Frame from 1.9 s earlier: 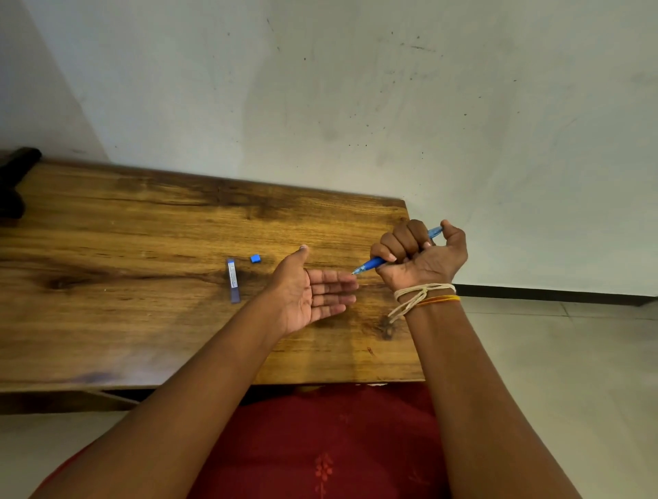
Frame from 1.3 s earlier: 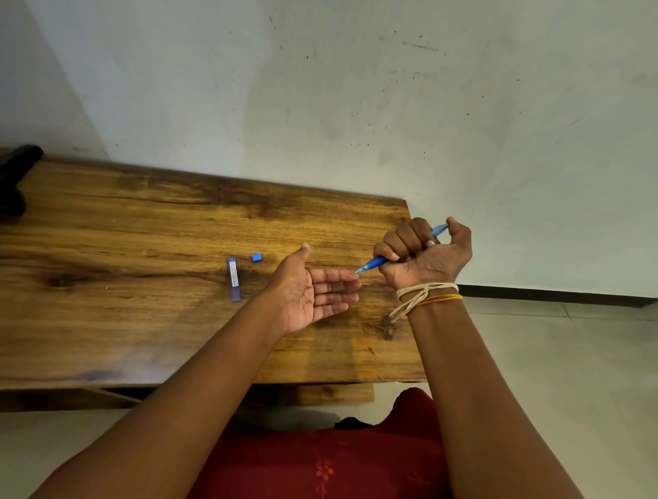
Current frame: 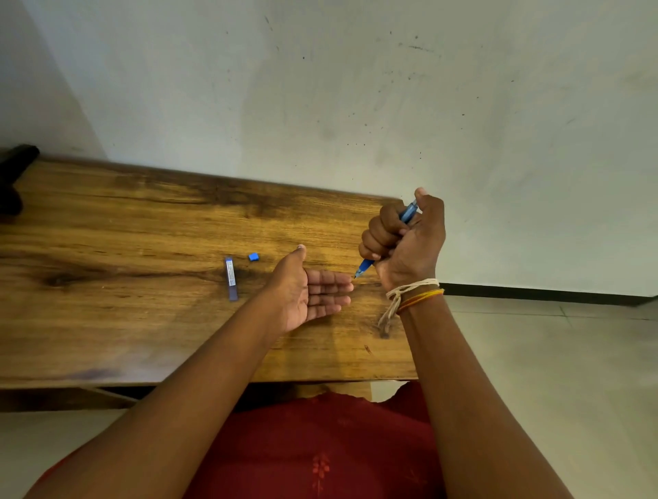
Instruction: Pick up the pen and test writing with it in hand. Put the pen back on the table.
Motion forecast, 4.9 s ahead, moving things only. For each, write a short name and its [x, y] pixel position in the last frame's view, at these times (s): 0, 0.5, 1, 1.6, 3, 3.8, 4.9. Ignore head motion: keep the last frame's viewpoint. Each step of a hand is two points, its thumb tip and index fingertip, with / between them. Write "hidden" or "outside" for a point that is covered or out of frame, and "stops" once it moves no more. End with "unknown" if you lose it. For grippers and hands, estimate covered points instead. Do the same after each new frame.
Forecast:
blue mechanical pen: [386, 241] [389, 241] [396, 248] [397, 247] [396, 252] [334, 267] [333, 271]
left hand: [304, 247]/[350, 287] [305, 248]/[350, 287] [306, 247]/[356, 285] [306, 248]/[355, 284] [304, 244]/[351, 280] [275, 240]/[292, 250] [246, 265]/[218, 274]
right hand: [415, 193]/[405, 234] [423, 197]/[410, 236] [438, 217]/[421, 247] [439, 215]/[422, 247] [438, 226]/[415, 240] [324, 252]/[334, 258] [258, 257]/[256, 253]

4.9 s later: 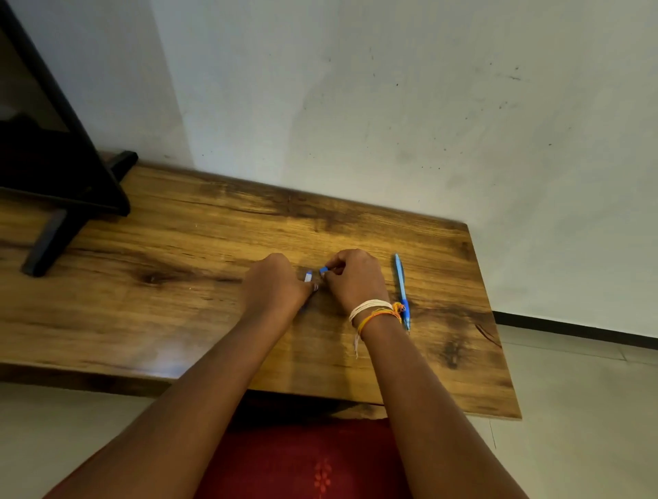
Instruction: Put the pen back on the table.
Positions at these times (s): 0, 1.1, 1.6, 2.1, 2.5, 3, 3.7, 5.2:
blue mechanical pen: [402, 292] hidden hidden hidden hidden hidden hidden [418, 291]
purple lead refill case with white label: [307, 280] [323, 257] [318, 248] [316, 247] [318, 244] [341, 245] [350, 240] [363, 268]
small blue cap: [324, 271] hidden [344, 250] [338, 249] hidden hidden [375, 245] [378, 257]
left hand: [317, 278]/[291, 285] [330, 250]/[329, 253] [321, 237]/[321, 242] [319, 236]/[308, 238] [319, 235]/[298, 232] [339, 235]/[317, 228] [340, 228]/[320, 231] [353, 275]/[346, 276]
right hand: [329, 271]/[326, 267] [353, 249]/[356, 249] [342, 255]/[343, 246] [335, 254]/[337, 247] [337, 255]/[339, 252] [359, 262]/[359, 261] [371, 247]/[372, 245] [408, 288]/[423, 286]

